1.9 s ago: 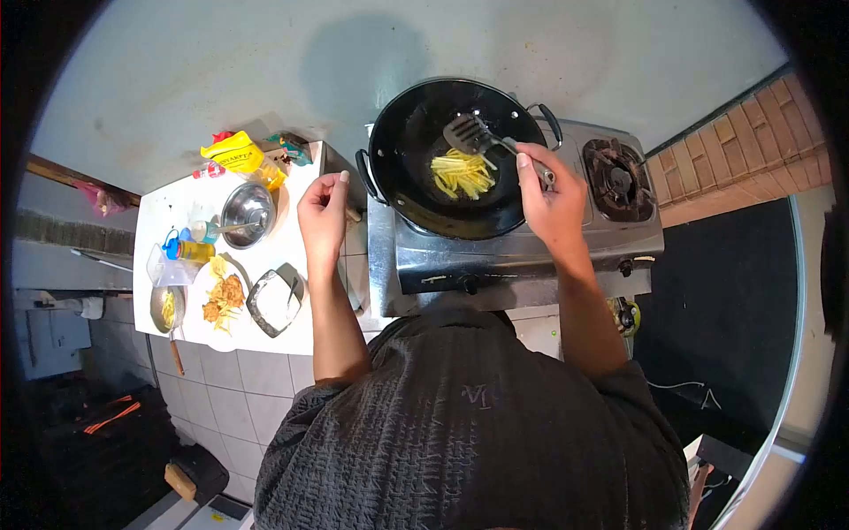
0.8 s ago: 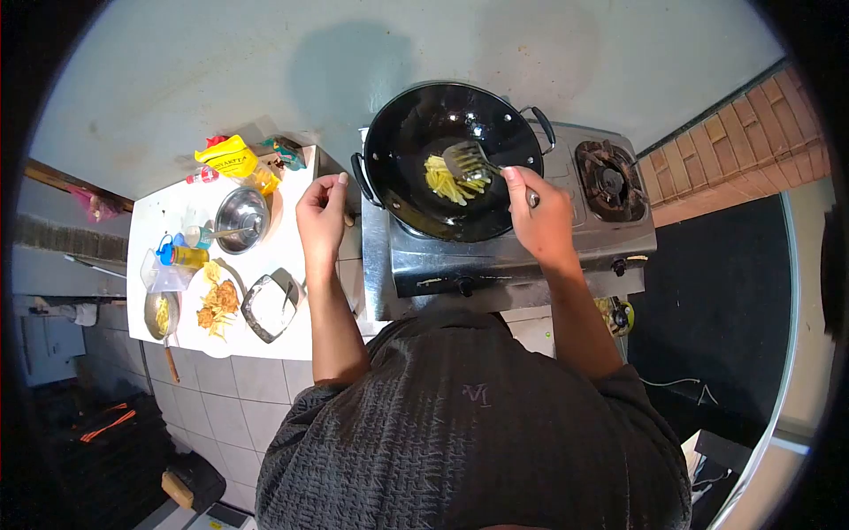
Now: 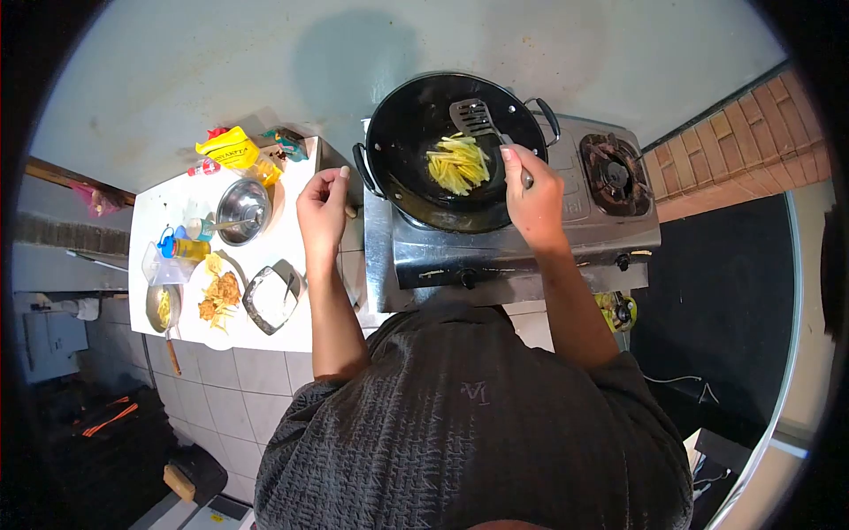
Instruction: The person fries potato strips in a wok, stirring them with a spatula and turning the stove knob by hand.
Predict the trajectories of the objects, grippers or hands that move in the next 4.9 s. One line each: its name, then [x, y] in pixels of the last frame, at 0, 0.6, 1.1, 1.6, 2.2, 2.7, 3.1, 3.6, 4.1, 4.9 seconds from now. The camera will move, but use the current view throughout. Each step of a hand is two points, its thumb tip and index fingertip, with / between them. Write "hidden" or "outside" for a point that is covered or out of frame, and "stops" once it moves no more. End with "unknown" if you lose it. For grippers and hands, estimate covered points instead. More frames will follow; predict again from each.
slotted metal spatula: [491, 131] [485, 140] [500, 135] [499, 132] [498, 167] [494, 166] [488, 162] [495, 147] [490, 151] [486, 146]
right hand: [505, 149]/[509, 146] [513, 156]/[511, 152] [517, 155]/[517, 154] [525, 164]/[524, 160] [525, 192]/[523, 187] [517, 188]/[518, 185] [507, 182]/[508, 180] [514, 179]/[516, 177] [506, 170]/[509, 168] [510, 172]/[511, 169]

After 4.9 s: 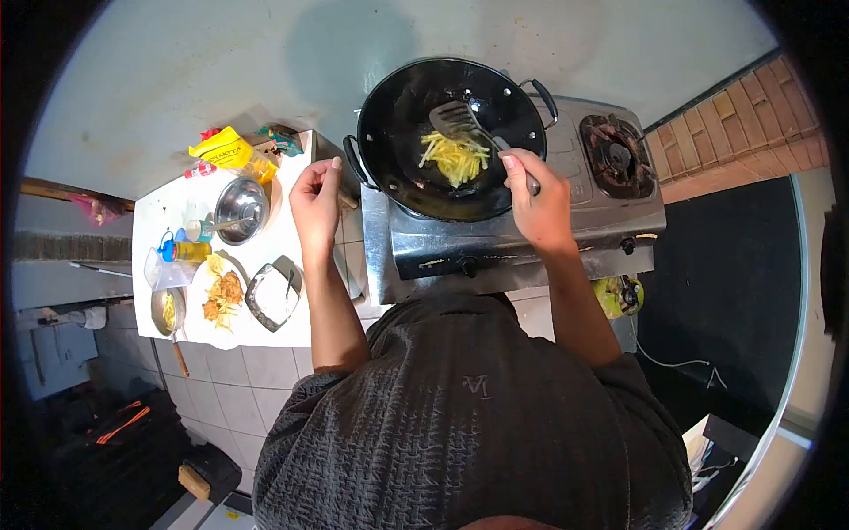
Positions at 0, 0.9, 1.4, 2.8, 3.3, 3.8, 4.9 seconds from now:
slotted metal spatula: [479, 131] [469, 140] [496, 132] [485, 153] [485, 137] [476, 130] [483, 139]

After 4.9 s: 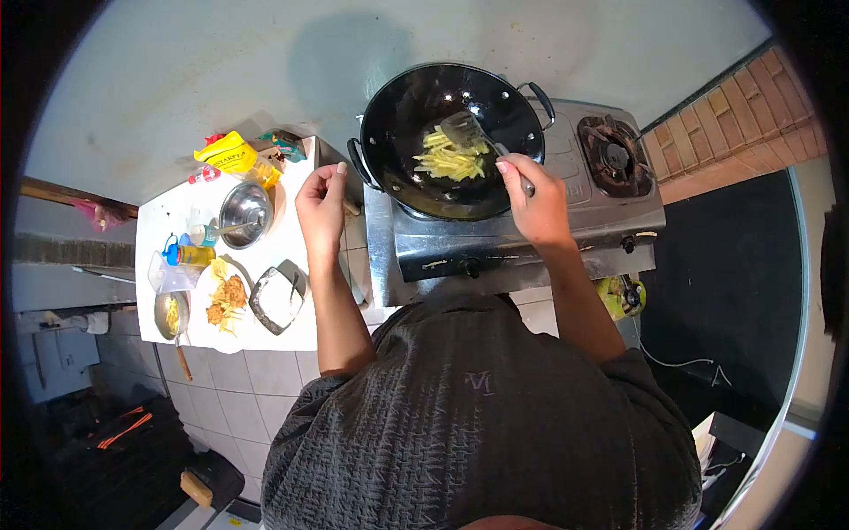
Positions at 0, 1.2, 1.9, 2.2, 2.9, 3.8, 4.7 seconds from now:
slotted metal spatula: [483, 139] [470, 119] [479, 131] [482, 134] [493, 135] [478, 146] [455, 138]
right hand: [502, 162]/[506, 159] [482, 137]/[487, 131] [501, 148]/[505, 146] [510, 152]/[513, 151] [514, 157]/[517, 155] [504, 175]/[507, 170] [487, 156]/[489, 150]

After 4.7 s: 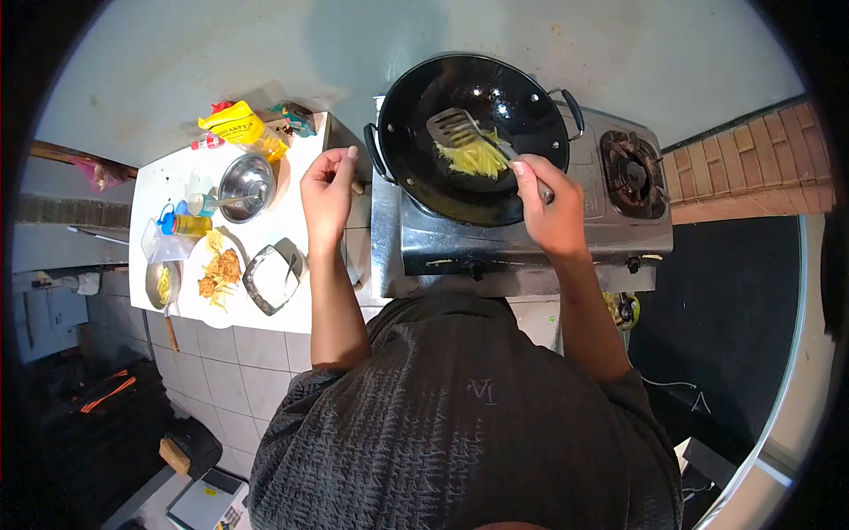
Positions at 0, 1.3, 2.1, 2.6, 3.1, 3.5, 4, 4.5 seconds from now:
slotted metal spatula: [483, 140] [523, 144] [503, 139] [478, 137] [509, 116] [512, 132] [528, 129] [532, 144]
right hand: [515, 165]/[517, 158] [543, 172]/[548, 169] [517, 166]/[523, 160] [505, 162]/[510, 156] [525, 142]/[529, 139] [533, 151]/[537, 150] [545, 153]/[548, 153] [547, 154]/[552, 153]

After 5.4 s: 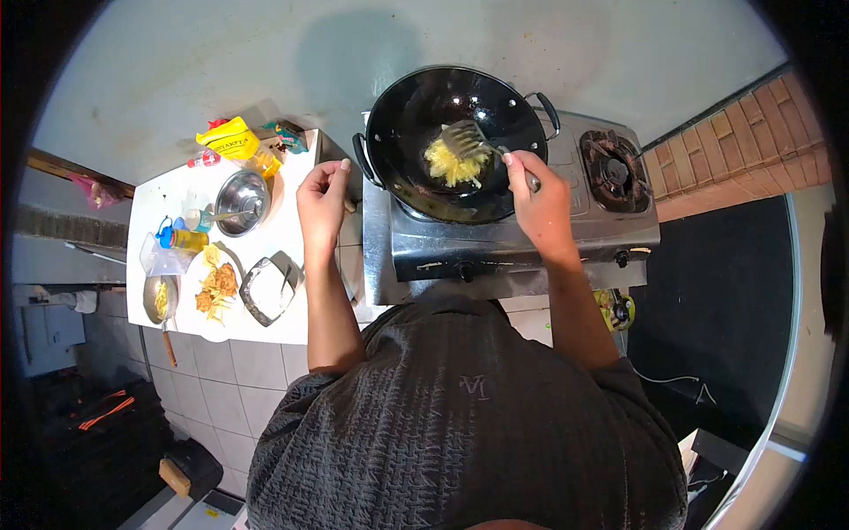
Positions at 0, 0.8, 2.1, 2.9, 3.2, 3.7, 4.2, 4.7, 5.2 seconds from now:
slotted metal spatula: [487, 147] [470, 152] [478, 152] [475, 142] [504, 127] [488, 122] [503, 120] [502, 137] [496, 143]
left hand: [346, 160]/[346, 163] [343, 161]/[345, 166] [343, 156]/[345, 161] [346, 150]/[346, 162] [347, 142]/[340, 156] [341, 136]/[340, 146] [345, 145]/[345, 153] [352, 149]/[351, 157] [342, 152]/[337, 154]
right hand: [509, 159]/[510, 157] [488, 173]/[492, 168] [508, 170]/[508, 167] [499, 171]/[500, 167] [515, 151]/[519, 145] [499, 132]/[503, 128] [518, 142]/[521, 139] [529, 151]/[527, 150] [510, 166]/[511, 161]

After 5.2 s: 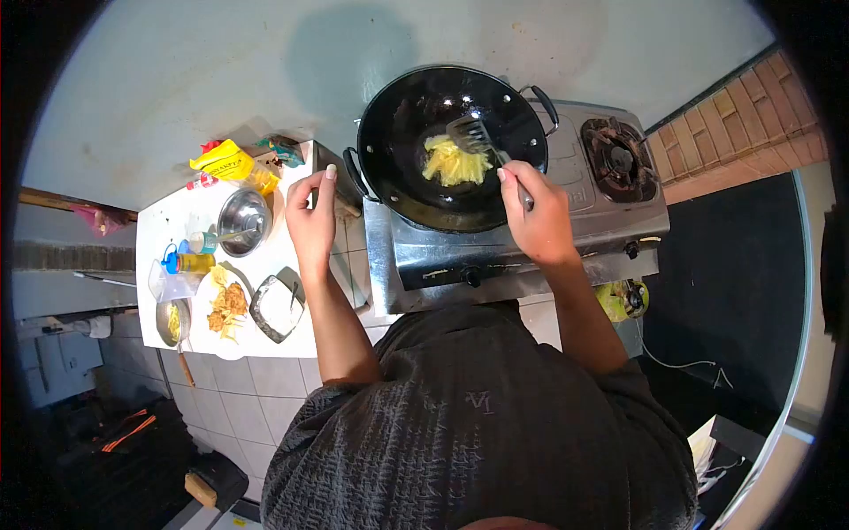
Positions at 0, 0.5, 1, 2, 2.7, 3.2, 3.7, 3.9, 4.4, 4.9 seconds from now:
slotted metal spatula: [490, 148] [476, 132] [480, 140] [497, 138] [508, 133] [485, 146] [499, 130] [486, 138] [486, 144] [478, 148]
right hand: [506, 172]/[507, 166] [486, 159]/[491, 151] [503, 160]/[506, 155] [515, 152]/[518, 148] [519, 151]/[525, 147] [505, 171]/[509, 167] [516, 156]/[519, 151] [505, 156]/[509, 149] [510, 160]/[513, 157] [504, 164]/[506, 161]

